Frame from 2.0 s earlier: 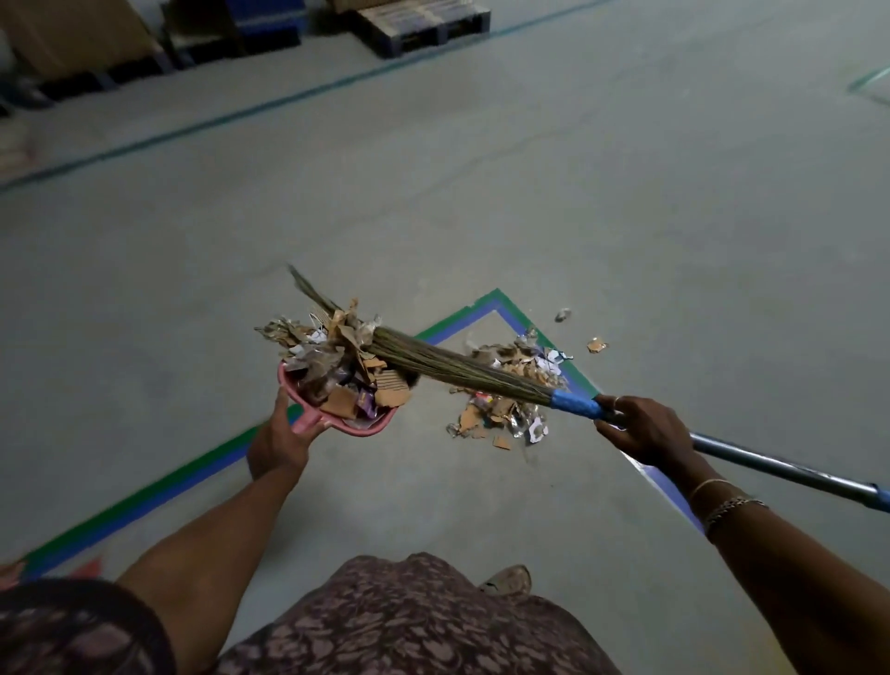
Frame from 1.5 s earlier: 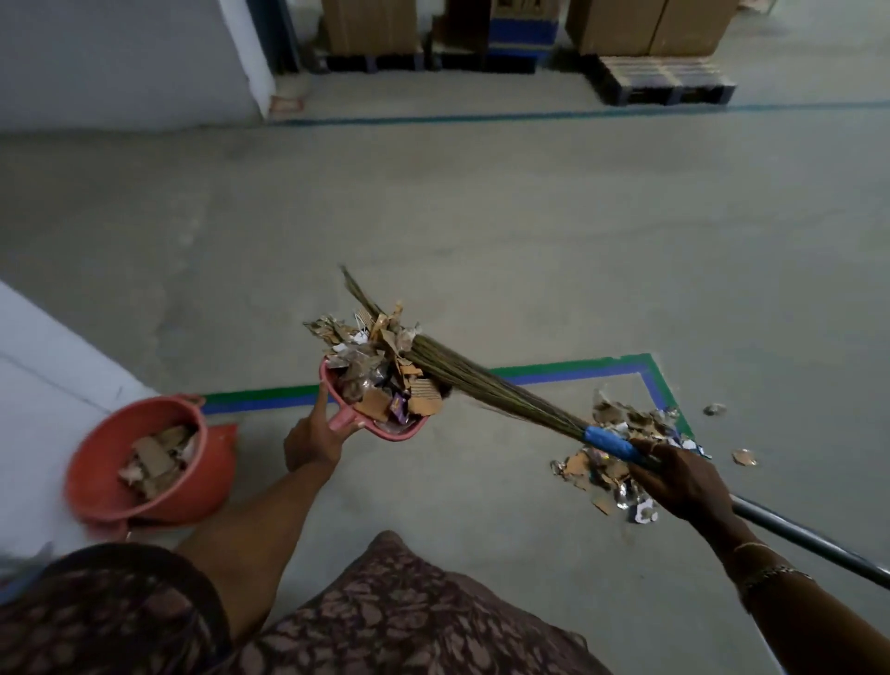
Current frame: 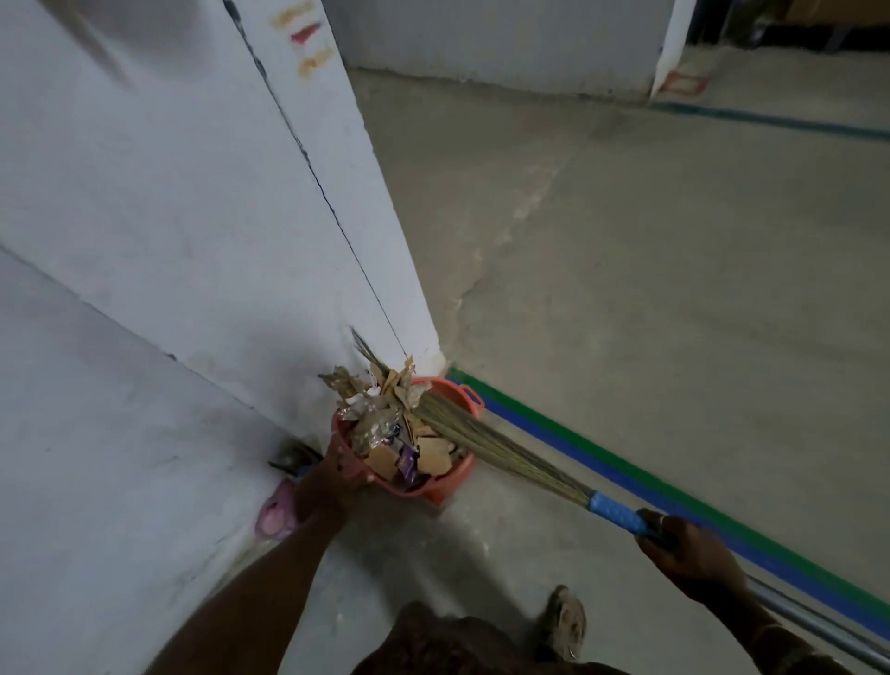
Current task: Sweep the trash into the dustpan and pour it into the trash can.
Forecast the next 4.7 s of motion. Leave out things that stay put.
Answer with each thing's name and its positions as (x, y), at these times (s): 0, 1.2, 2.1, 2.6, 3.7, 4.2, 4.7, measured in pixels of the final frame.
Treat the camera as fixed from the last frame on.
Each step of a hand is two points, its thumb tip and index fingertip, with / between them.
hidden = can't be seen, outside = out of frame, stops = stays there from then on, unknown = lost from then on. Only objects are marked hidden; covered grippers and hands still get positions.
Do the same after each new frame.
pink plastic dustpan: (389, 457) (359, 418) (361, 421) (355, 415) (453, 448) (629, 592) outside
grass broom with blue and metal handle: (612, 511) (494, 526) (485, 540) (472, 551) outside outside outside
bunch of cardboard scraps and wrappers: (394, 425) (390, 400) (390, 400) (390, 400) (390, 400) hidden hidden
left hand: (376, 463)/(342, 432) (328, 418)/(322, 422) (336, 430)/(326, 411) (328, 418)/(323, 402) (414, 448)/(421, 401) (588, 564)/(621, 526) outside/(857, 650)
right hand: (642, 543)/(645, 521) (499, 559)/(515, 544) (484, 575)/(496, 567) (474, 582)/(485, 572) outside outside outside

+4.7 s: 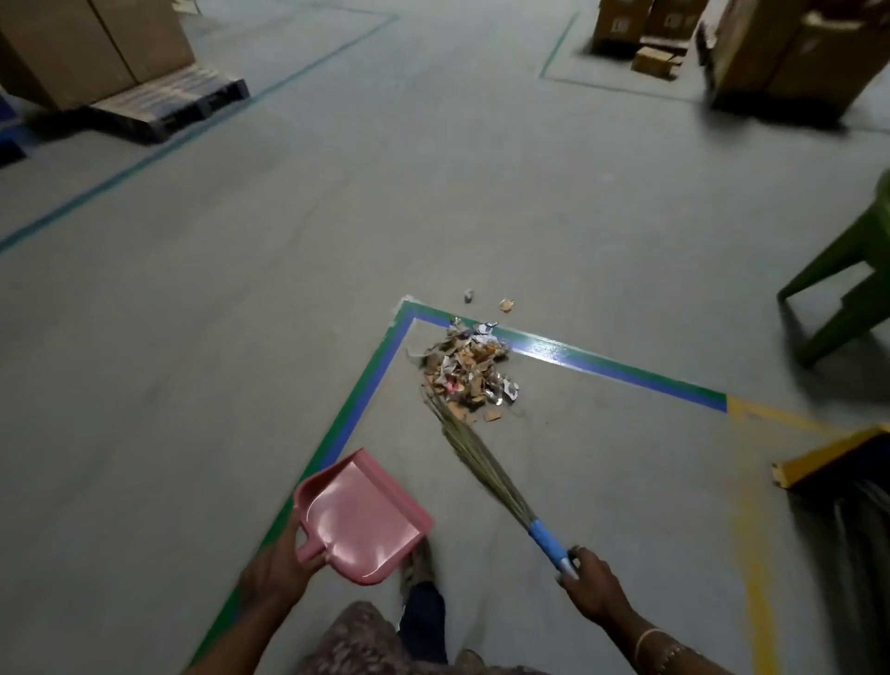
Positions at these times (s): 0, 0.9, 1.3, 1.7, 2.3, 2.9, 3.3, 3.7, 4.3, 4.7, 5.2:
pink plastic dustpan: (360, 516) (403, 391) (442, 371) (449, 393) (458, 395) (471, 383) (467, 388) (467, 394) stops
grass broom with blue and metal handle: (548, 544) (526, 382) (540, 359) (542, 388) (563, 381) (584, 362) (563, 340) (567, 349) (581, 383) (560, 396) (560, 417)
pile of cardboard and paper scraps: (467, 370) (467, 370) (467, 370) (467, 370) (474, 345) (471, 357) (471, 357) (471, 357) (473, 350) (461, 357) (456, 375)
left hand: (335, 549)/(294, 512) (389, 407)/(358, 391) (434, 385)/(399, 375) (445, 406)/(412, 398) (452, 408)/(421, 397) (464, 387)/(435, 385) (463, 398)/(439, 388) (463, 403)/(439, 395) (460, 391)/(434, 388) (459, 396)/(433, 392) (455, 399)/(434, 390)
right hand: (559, 582)/(568, 567) (541, 394)/(540, 383) (560, 362)/(548, 359) (555, 388)/(549, 389) (579, 388)/(574, 384) (591, 373)/(595, 372) (570, 350)/(573, 347) (575, 358)/(575, 355) (592, 394)/(590, 383) (574, 406)/(567, 393) (575, 426)/(566, 412)

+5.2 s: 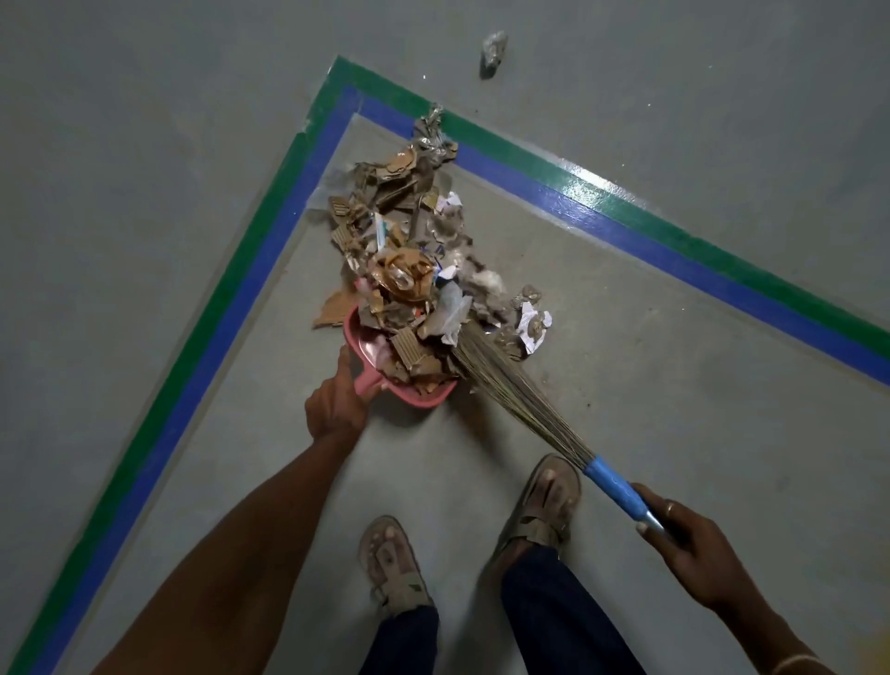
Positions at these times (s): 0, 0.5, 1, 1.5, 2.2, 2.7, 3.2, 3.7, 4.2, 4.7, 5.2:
pink plastic dustpan: (400, 359) (381, 348) (210, 382) outside hidden hidden hidden hidden hidden hidden outside
grass broom with blue and metal handle: (613, 486) (649, 511) (699, 660) outside hidden hidden hidden hidden outside outside outside
pile of cardboard and paper scraps: (414, 285) (402, 278) (314, 260) (113, 331) outside outside outside outside outside outside outside
crumpled clear plastic scrap: (448, 312) (458, 268) (397, 229) (211, 251) outside outside outside outside outside outside outside
left hand: (382, 381)/(339, 349) (360, 377)/(306, 343) (183, 452)/(90, 392) outside unknown
right hand: (643, 528)/(634, 486) (682, 564)/(674, 514) outside outside unknown

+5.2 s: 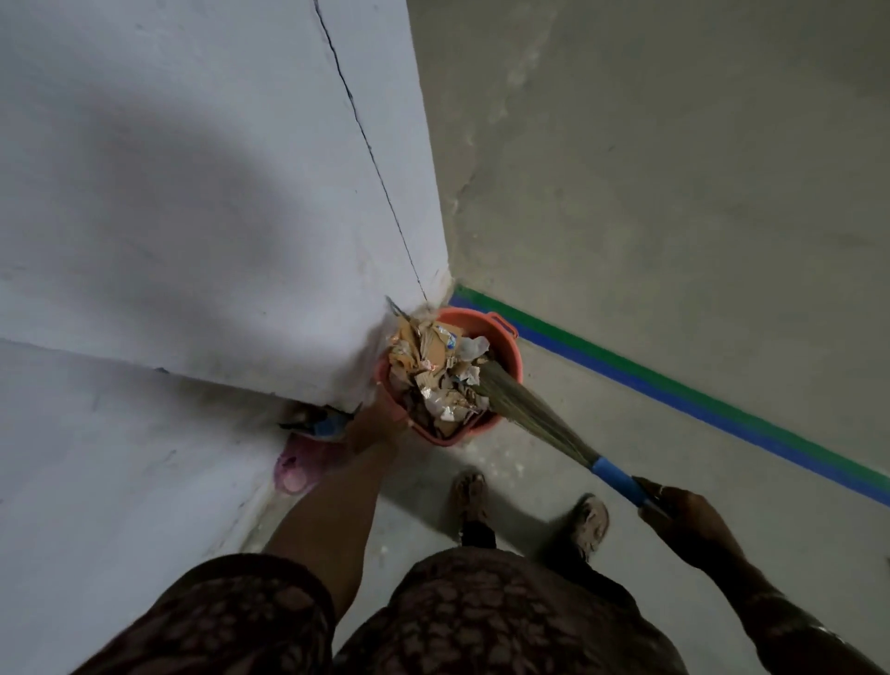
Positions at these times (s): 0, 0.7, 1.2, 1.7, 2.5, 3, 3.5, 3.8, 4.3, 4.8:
pink plastic dustpan: (428, 404) (424, 392) (432, 401) (434, 398) (465, 403) (499, 421) (524, 425) (525, 419) (540, 434) (524, 449)
grass broom with blue and metal handle: (617, 480) (641, 479) (615, 522) (644, 544) (662, 533) (636, 540) (624, 497) (575, 440) (682, 537) (617, 535)
pile of cardboard and paper scraps: (438, 373) (464, 356) stops
crumpled clear plastic scrap: (473, 348) (509, 327) (509, 327) (509, 327) (509, 327) (548, 341) (569, 357) (632, 390) (737, 445) (799, 503)
left hand: (403, 415)/(385, 404) (392, 392)/(385, 402) (400, 399)/(397, 400) (402, 407)/(388, 392) (439, 420)/(413, 387) (475, 443)/(458, 391) (497, 443)/(484, 395) (489, 432)/(490, 383) (508, 441)/(506, 392) (497, 457)/(494, 409)
right hand: (648, 515)/(642, 482) (663, 532)/(673, 519) (644, 567)/(642, 524) (670, 597)/(670, 553) (673, 580)/(685, 553) (645, 576)/(649, 571) (624, 534)/(631, 517) (575, 460)/(578, 451) (669, 548)/(665, 551) (616, 560)/(623, 556)

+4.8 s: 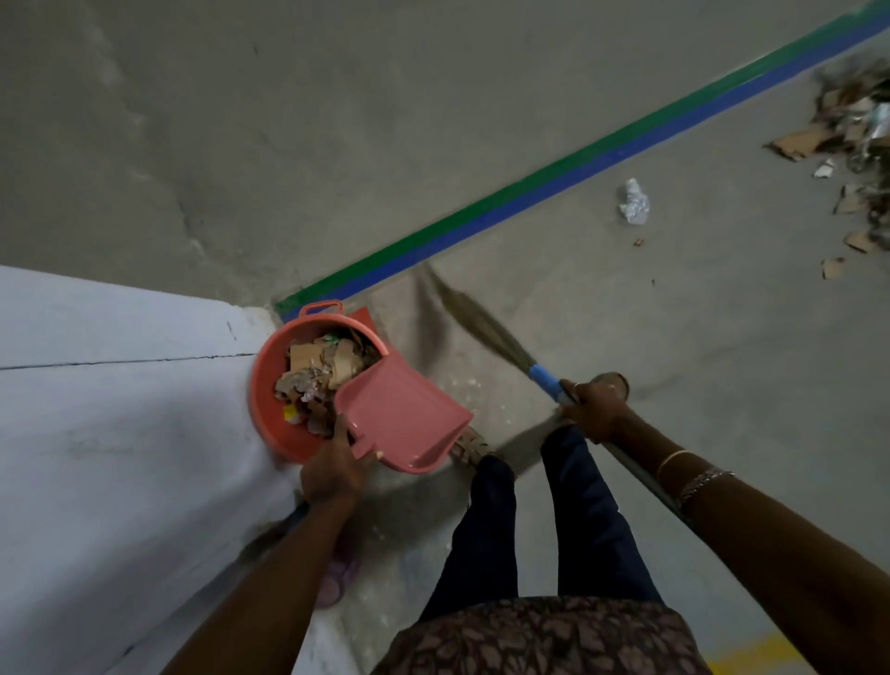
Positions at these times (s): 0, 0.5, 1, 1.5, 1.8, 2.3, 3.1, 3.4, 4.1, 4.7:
pink plastic dustpan: (402, 413) (458, 389) (577, 306) (635, 252) (678, 219) (717, 185) outside outside outside (842, 239)
grass broom with blue and metal handle: (547, 381) (672, 344) (845, 292) (759, 283) (869, 260) (842, 289) outside outside outside outside
bunch of plastic, paper and cardboard scraps: (848, 153) (848, 153) (848, 153) (848, 153) (848, 153) (848, 153) (848, 153) (848, 153) (848, 153) (810, 186)
crumpled clear plastic scrap: (634, 203) (672, 189) (839, 156) (875, 173) stops
left hand: (384, 451)/(342, 414) (432, 422)/(399, 379) (550, 331)/(522, 291) (608, 274)/(575, 228) (651, 232)/(616, 191) (692, 189)/(671, 141) outside outside outside/(880, 180) (820, 247)/(809, 211)
right hand: (561, 405)/(567, 390) (656, 365)/(665, 370) (821, 336)/(850, 313) (766, 318)/(766, 302) (849, 295)/(867, 285) (873, 325)/(855, 321) outside outside outside outside

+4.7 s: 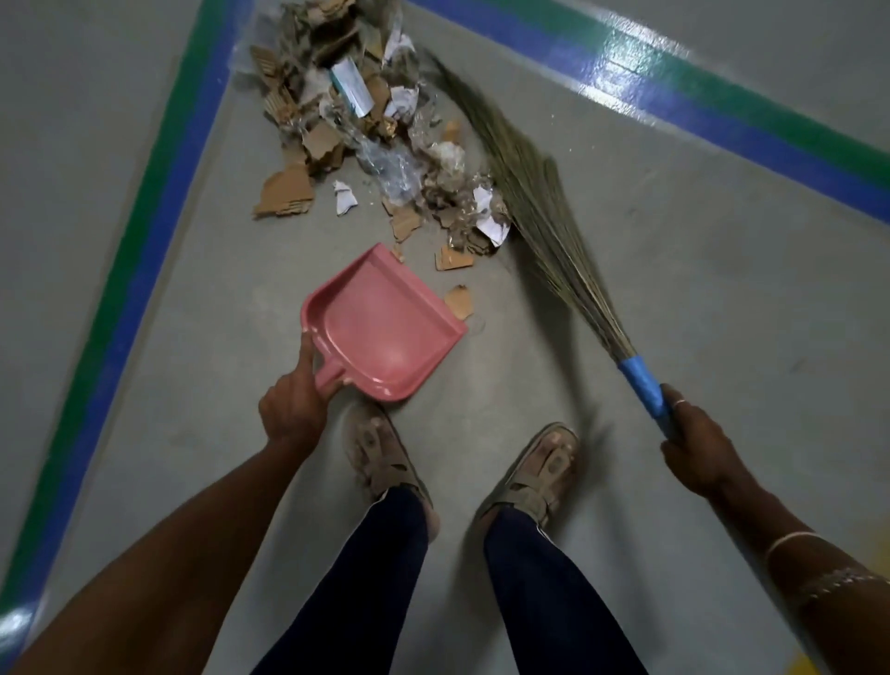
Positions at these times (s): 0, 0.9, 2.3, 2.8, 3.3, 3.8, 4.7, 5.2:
pink plastic dustpan: (381, 323) (378, 294) (249, 328) (267, 317) (201, 339) outside hidden hidden
grass broom with blue and metal handle: (641, 384) (647, 346) (571, 347) (513, 324) (563, 381) (614, 431) hidden outside
bunch of plastic, paper and cardboard scraps: (403, 174) (339, 236) (290, 284) (299, 281) (283, 294) (126, 298) outside outside
left hand: (346, 373)/(298, 332) (352, 346)/(300, 314) (233, 361)/(183, 340) (246, 353)/(195, 331) (192, 397)/(117, 369) outside unknown
right hand: (667, 448)/(666, 393) (678, 409)/(671, 343) (627, 390)/(586, 340) (565, 365)/(534, 321) (652, 434)/(593, 374) outside/(693, 416) unknown

